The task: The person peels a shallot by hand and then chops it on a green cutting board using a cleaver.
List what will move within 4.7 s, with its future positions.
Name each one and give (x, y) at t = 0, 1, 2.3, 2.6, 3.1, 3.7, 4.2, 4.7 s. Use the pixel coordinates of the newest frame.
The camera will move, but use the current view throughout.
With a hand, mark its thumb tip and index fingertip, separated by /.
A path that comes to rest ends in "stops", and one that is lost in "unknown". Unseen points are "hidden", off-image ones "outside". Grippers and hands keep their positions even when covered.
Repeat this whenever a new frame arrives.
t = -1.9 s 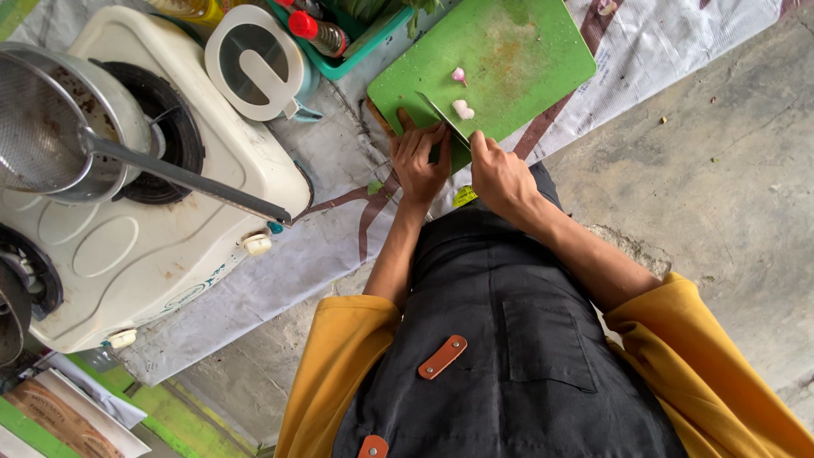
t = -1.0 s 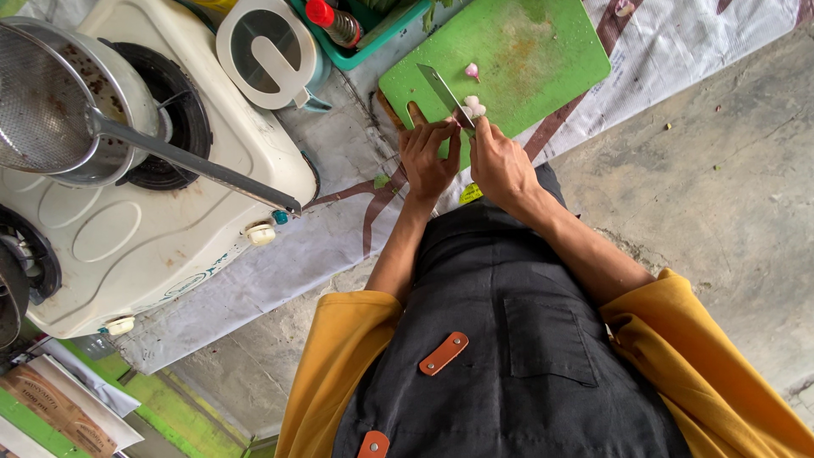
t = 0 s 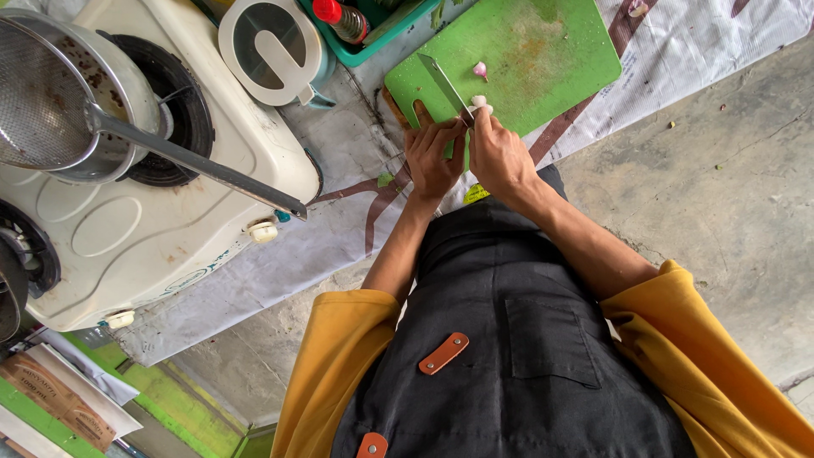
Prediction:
steel cleaver: (449, 89) (470, 107) (453, 90) (450, 89) (447, 89) (446, 84) (460, 113) (457, 118)
right hand: (473, 135)/(484, 106) (485, 147)/(496, 137) (474, 140)/(486, 111) (472, 136)/(483, 115) (473, 137)/(481, 109) (464, 130)/(476, 118) (485, 162)/(491, 143) (488, 167)/(490, 150)

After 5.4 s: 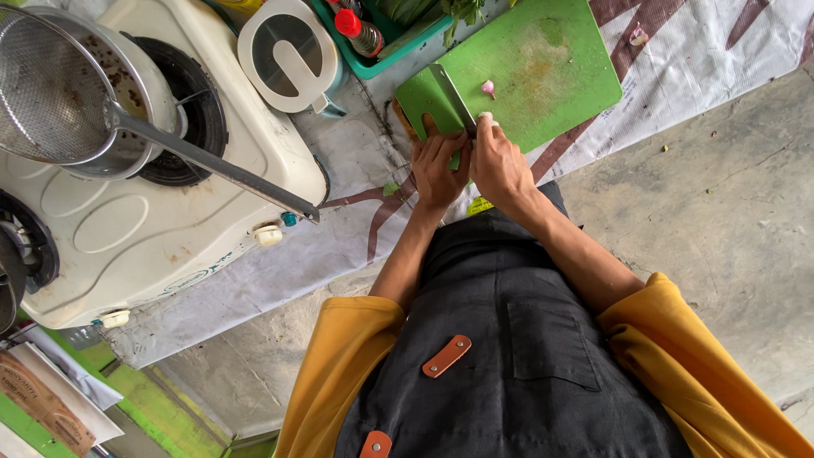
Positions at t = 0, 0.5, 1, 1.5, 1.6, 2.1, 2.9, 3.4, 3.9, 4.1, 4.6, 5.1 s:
steel cleaver: (458, 99) (463, 101) (461, 102) (463, 102) (462, 101) (461, 100) (462, 104) (466, 115) (455, 105) (468, 101) stops
right hand: (475, 147)/(488, 116) (480, 149)/(491, 131) (480, 151)/(490, 129) (479, 150)/(488, 131) (478, 150)/(488, 131) (474, 146)/(486, 129) (478, 151)/(492, 125) (481, 158)/(493, 128) (475, 147)/(485, 128) (483, 144)/(493, 134) stops

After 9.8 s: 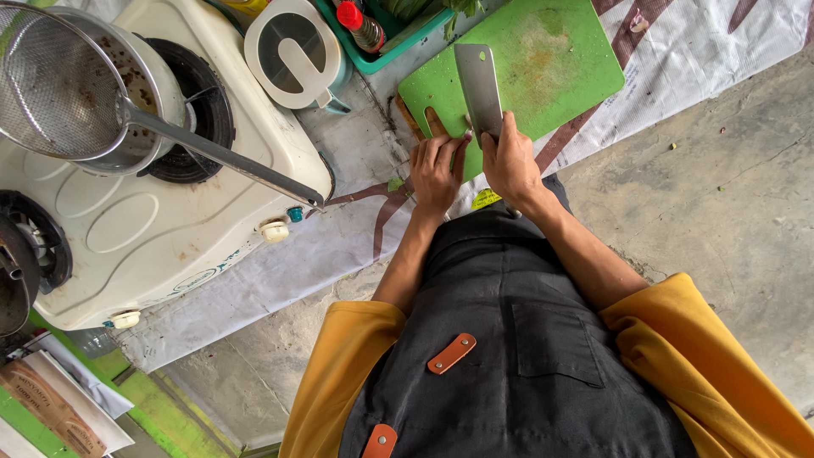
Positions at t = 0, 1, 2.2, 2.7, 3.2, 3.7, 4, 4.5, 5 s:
steel cleaver: (480, 89) (469, 107) (466, 109) (474, 98) (462, 102) stops
right hand: (486, 136)/(497, 124) (485, 153)/(494, 127) (479, 156)/(492, 134) (487, 147)/(499, 125) (477, 152)/(487, 132) stops

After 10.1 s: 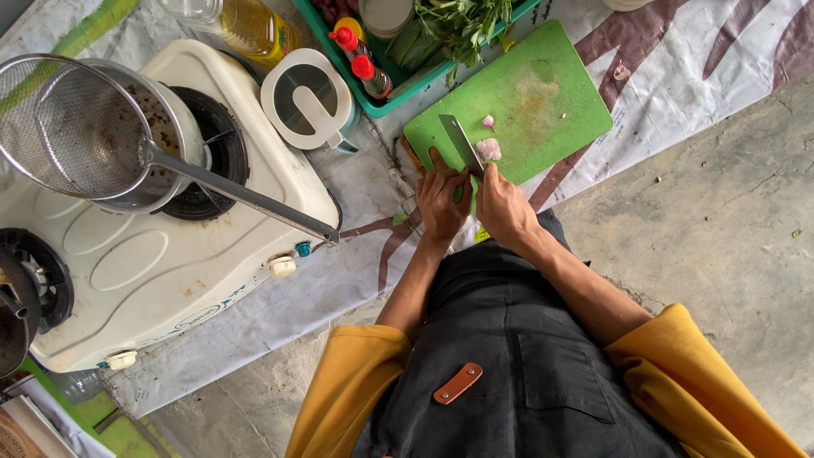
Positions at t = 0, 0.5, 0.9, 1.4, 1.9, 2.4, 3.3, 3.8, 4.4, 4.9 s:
right hand: (479, 187)/(490, 175) (473, 183)/(484, 159) (487, 179)/(498, 170) (483, 189)/(493, 181) (485, 193)/(494, 183) (483, 195)/(491, 175) (476, 188)/(485, 164) (486, 192)/(498, 185) (483, 191)/(494, 185) (480, 188)/(493, 180)

